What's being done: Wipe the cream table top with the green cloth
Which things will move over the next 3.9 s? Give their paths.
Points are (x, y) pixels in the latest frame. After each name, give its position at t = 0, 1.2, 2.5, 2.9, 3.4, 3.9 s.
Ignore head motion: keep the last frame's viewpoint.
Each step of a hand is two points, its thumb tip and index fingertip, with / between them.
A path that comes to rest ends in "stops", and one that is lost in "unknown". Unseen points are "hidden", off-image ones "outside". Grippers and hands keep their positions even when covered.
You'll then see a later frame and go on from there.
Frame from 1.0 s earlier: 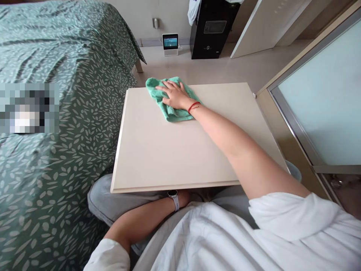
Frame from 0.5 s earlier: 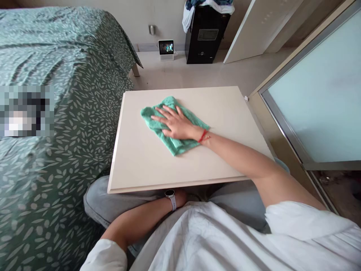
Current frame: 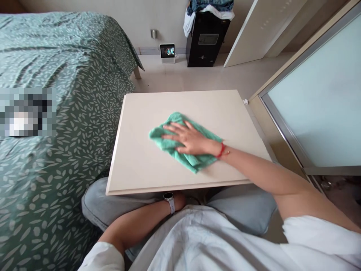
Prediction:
green cloth: (186, 142) (198, 161) (204, 159) (207, 155) (199, 104) (213, 164)
right hand: (176, 149)/(160, 138) (188, 167)/(170, 155) (191, 165)/(177, 149) (201, 161)/(180, 153) (188, 104)/(183, 93) (205, 171)/(185, 161)

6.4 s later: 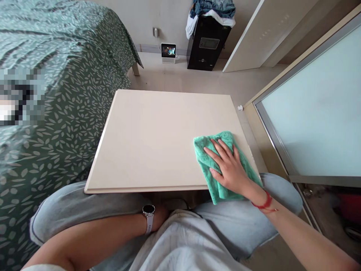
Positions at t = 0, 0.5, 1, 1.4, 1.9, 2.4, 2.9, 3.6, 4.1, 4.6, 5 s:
green cloth: (225, 166) (221, 117) (226, 115) (241, 168) (223, 138) (211, 109) (210, 168) (191, 115) (191, 132) (188, 159) (175, 107)
right hand: (209, 165)/(201, 147) (210, 113)/(207, 102) (221, 106)/(226, 99) (235, 160)/(241, 145) (211, 132)/(214, 118) (199, 105)/(203, 95) (196, 171)/(188, 152) (178, 111)/(177, 99) (177, 129)/(174, 113) (180, 171)/(161, 157) (164, 105)/(161, 93)

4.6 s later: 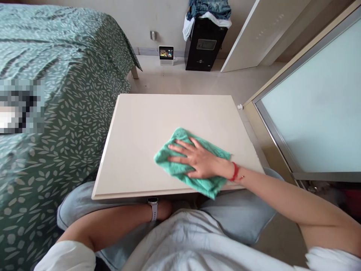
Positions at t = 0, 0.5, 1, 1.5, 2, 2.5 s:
green cloth: (192, 161) (177, 109) (176, 149) (163, 131) (158, 116) (152, 168)
right hand: (185, 173)/(165, 160) (166, 107)/(162, 95) (162, 155)/(153, 137) (150, 134)/(140, 121) (146, 120)/(138, 106) (148, 176)/(125, 180)

